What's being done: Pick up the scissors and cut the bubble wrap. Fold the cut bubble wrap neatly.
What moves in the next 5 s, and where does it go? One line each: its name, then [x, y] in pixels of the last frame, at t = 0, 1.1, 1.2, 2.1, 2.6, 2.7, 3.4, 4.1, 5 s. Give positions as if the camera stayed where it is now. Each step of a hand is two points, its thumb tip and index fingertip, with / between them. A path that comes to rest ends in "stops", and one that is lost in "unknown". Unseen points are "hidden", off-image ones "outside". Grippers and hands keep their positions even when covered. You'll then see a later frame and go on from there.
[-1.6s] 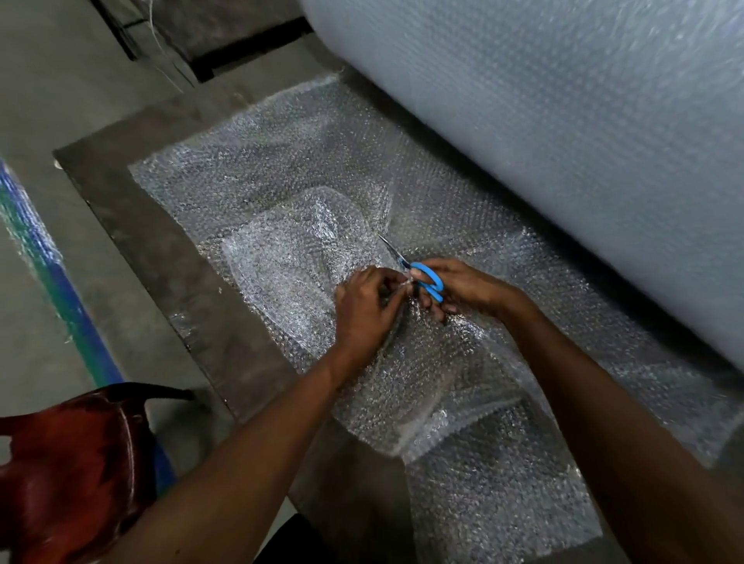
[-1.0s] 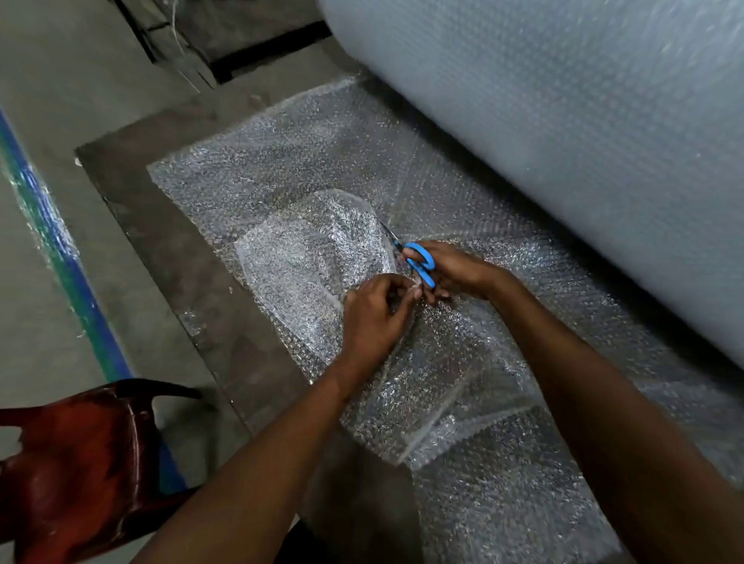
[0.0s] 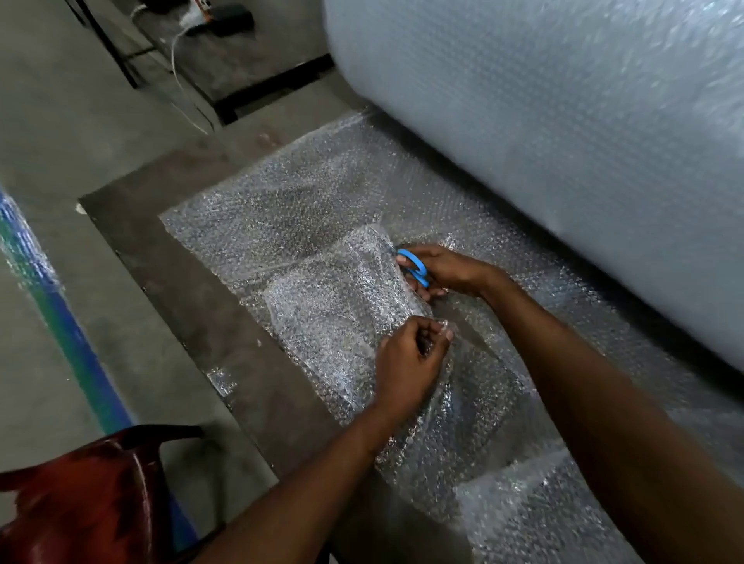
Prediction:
blue-handled scissors: [409, 264] [397, 256] [398, 256] [396, 254] [400, 255] [403, 257] [474, 318] [446, 323] [442, 266]
small square bubble wrap piece: [343, 309] [368, 331] [366, 329] [372, 334] [369, 328] [367, 325] [363, 319] [356, 314] [361, 324]
long bubble wrap strip: [451, 413] [392, 366] [390, 363] [404, 360] [396, 353] [393, 352] [386, 393] stops
left hand: [450, 325]/[438, 326] [349, 236]/[345, 227] [350, 239]/[347, 226] [352, 236]/[345, 227] [350, 229]/[345, 225] [351, 226]/[345, 223] [331, 256]/[323, 245] [327, 252]/[322, 236] [332, 255]/[328, 244]
right hand: [392, 257]/[401, 271] [382, 241]/[384, 254] [381, 239]/[384, 253] [385, 236]/[380, 251] [388, 235]/[379, 251] [389, 235]/[380, 250] [448, 311]/[464, 288] [432, 325]/[453, 292] [434, 272]/[449, 254]

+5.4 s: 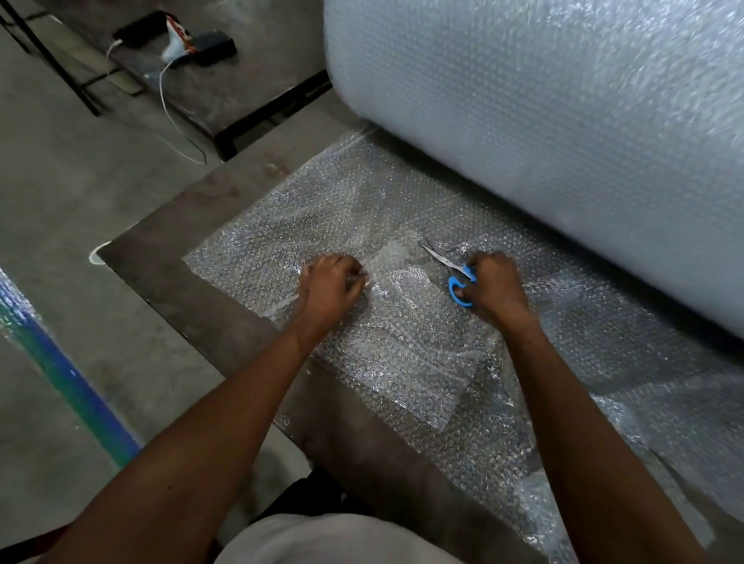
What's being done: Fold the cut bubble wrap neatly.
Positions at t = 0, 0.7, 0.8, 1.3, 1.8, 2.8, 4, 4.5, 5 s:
small square bubble wrap piece: [403, 335] [397, 312] [393, 308] [323, 272] [285, 247] [291, 266] [273, 256] stops
left hand: [364, 272]/[358, 269] [335, 296]/[333, 309] [331, 301]/[331, 302] [254, 251]/[258, 239] [218, 240]/[209, 216] [281, 225]/[271, 194] [342, 224]/[315, 200] [350, 233]/[335, 205] [395, 265]/[381, 258]
right hand: [457, 287]/[470, 272] [394, 247]/[395, 254] [384, 236]/[388, 232] [342, 230]/[350, 225] [291, 171]/[281, 159] [306, 237]/[315, 191] [336, 280]/[359, 245] [355, 297]/[376, 268] [462, 293]/[472, 273]

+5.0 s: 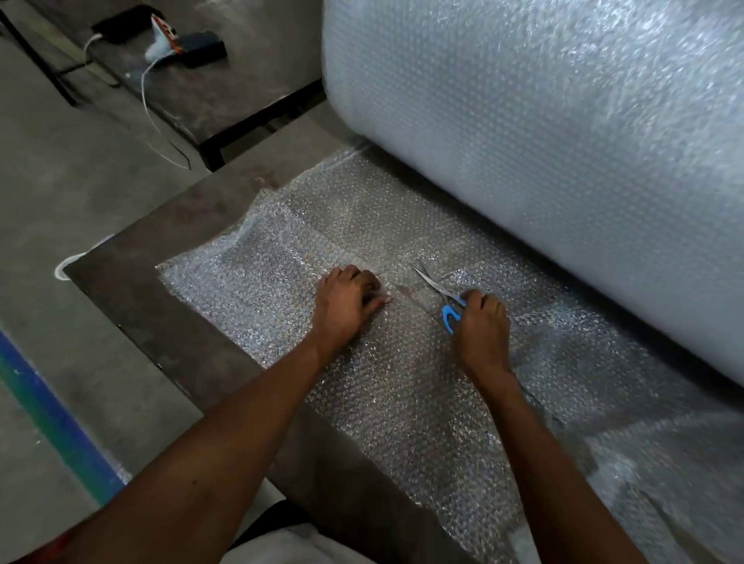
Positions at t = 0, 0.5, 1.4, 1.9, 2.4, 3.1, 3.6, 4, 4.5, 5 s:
blue-handled scissors: [448, 301] [451, 304] [446, 309] [436, 307] [407, 296] [397, 286] [385, 273] [375, 270] [357, 256] [343, 245]
long bubble wrap strip: [436, 413] [436, 413] [451, 425] [451, 421] [448, 417] [441, 411] [436, 407] [430, 400] [421, 394] [411, 390]
left hand: [390, 293]/[374, 284] [386, 288]/[373, 281] [391, 289]/[379, 287] [392, 290]/[381, 288] [391, 288]/[377, 289] [384, 290]/[375, 289] [382, 294]/[376, 289] [381, 292]/[373, 288] [372, 287]/[364, 286] [363, 281]/[355, 283]
right hand: [457, 324]/[468, 303] [447, 316]/[468, 297] [440, 302]/[433, 310] [432, 298]/[425, 318] [402, 285]/[397, 303] [389, 279]/[394, 294] [378, 268]/[384, 281] [367, 267]/[369, 278] [348, 256]/[355, 266] [336, 247]/[340, 253]

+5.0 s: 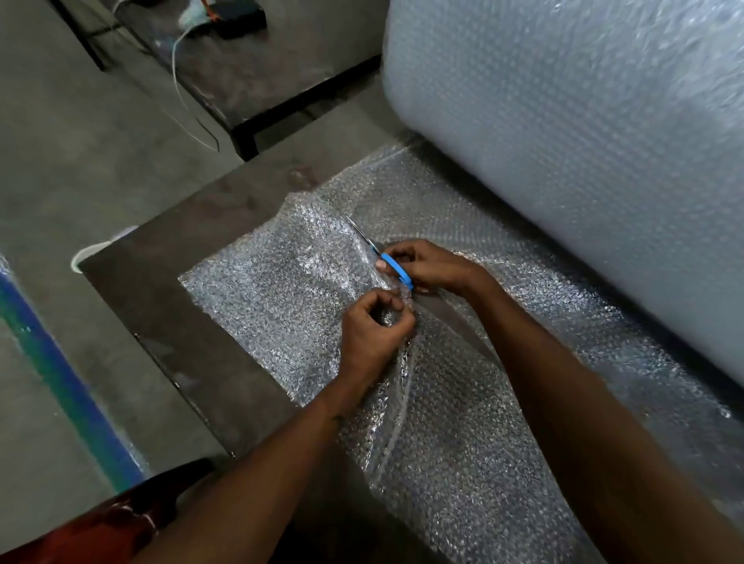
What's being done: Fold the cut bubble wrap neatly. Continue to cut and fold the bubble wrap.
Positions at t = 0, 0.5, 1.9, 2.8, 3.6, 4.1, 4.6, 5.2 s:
blue-handled scissors: [387, 261] [366, 243] [336, 219] [432, 357] [487, 506] outside outside outside
small square bubble wrap piece: [291, 291] [286, 287] [285, 283] [312, 296] [281, 322] [308, 341] stops
long bubble wrap strip: [471, 463] [463, 452] [448, 439] [457, 456] [445, 466] [453, 483] [462, 489] [462, 489]
left hand: [408, 307]/[400, 308] [398, 305]/[388, 306] [387, 303]/[380, 300] [380, 373]/[371, 337] [343, 395]/[345, 383] [385, 470]/[384, 425] outside/[535, 562] outside
right hand: [379, 262]/[382, 267] [354, 241]/[355, 247] [319, 219]/[326, 223] [434, 366]/[441, 339] [481, 520]/[499, 499] outside outside outside

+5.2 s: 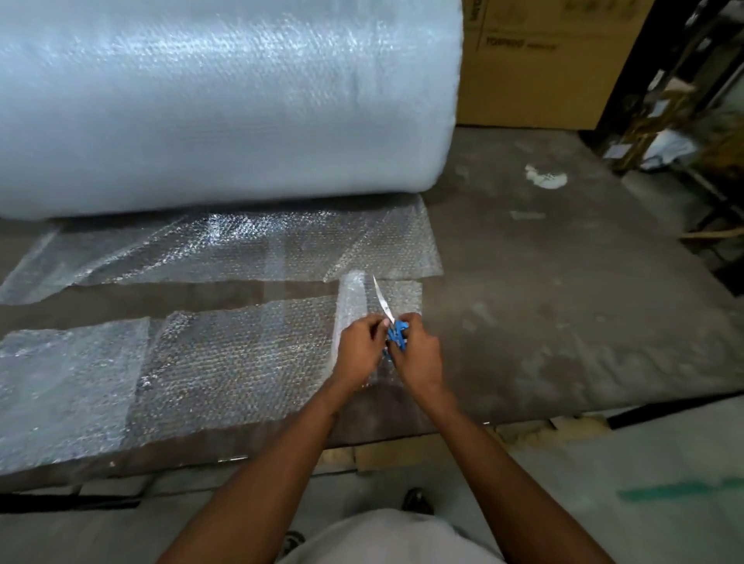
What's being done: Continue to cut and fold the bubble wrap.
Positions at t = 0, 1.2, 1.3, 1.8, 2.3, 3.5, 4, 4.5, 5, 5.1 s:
blue-handled scissors: [393, 324] [345, 337] [313, 344] [213, 362] [222, 353] [171, 482] [161, 483] [160, 454] [158, 459] [155, 465]
small square bubble wrap piece: [64, 392] [64, 392] [64, 392] [81, 391] [90, 386] [74, 390] stops
long bubble wrap strip: [215, 367] [215, 367] [215, 367] [279, 354] [270, 353] [256, 354] [251, 357] stops
left hand: [385, 319]/[388, 322] [290, 338]/[285, 319] [244, 349]/[236, 324] [154, 370]/[143, 347] [176, 420]/[175, 388] [158, 424]/[166, 410] [148, 412]/[154, 400] [147, 421]/[155, 409] [147, 416]/[150, 406] [147, 413]/[149, 405]
right hand: [391, 341]/[400, 320] [348, 349]/[350, 325] [315, 356]/[316, 332] [223, 372]/[219, 351] [228, 363]/[222, 341] [172, 476]/[158, 498] [164, 476]/[147, 494] [158, 447]/[149, 458] [149, 454]/[149, 458] [145, 456]/[147, 462]

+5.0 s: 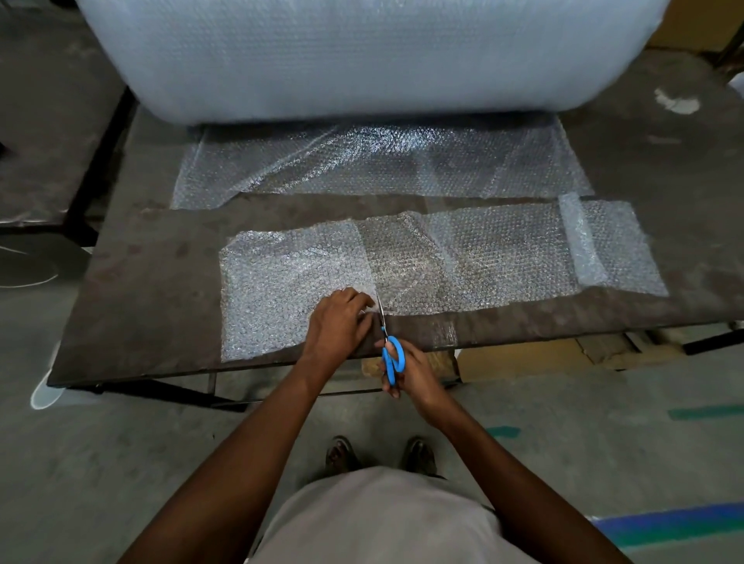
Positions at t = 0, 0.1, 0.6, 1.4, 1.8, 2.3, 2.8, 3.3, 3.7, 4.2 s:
blue-handled scissors: [389, 344] [392, 348] [394, 345] [390, 344] [388, 343] [385, 340] [387, 333] [387, 321] [386, 313] [384, 305]
small square bubble wrap piece: [294, 286] [294, 286] [320, 275] [316, 276] [323, 276] [326, 278] [327, 281] [329, 283] stops
long bubble wrap strip: [441, 262] [441, 262] [443, 263] [450, 262] [450, 261] [451, 264] stops
left hand: [369, 310]/[368, 301] [370, 307]/[366, 301] [364, 314]/[370, 300] [371, 315]/[369, 311] [370, 319]/[370, 307] [370, 321]/[369, 313] [372, 325]/[369, 318] [373, 326]/[368, 318] [375, 326]/[366, 320] [381, 322]/[372, 303]
right hand: [385, 339]/[376, 344] [389, 339]/[377, 347] [392, 336]/[381, 346] [386, 339]/[380, 344] [383, 338]/[378, 341] [380, 336]/[375, 339] [381, 328]/[376, 332] [381, 316]/[377, 324] [383, 309]/[376, 312] [378, 295]/[373, 297]

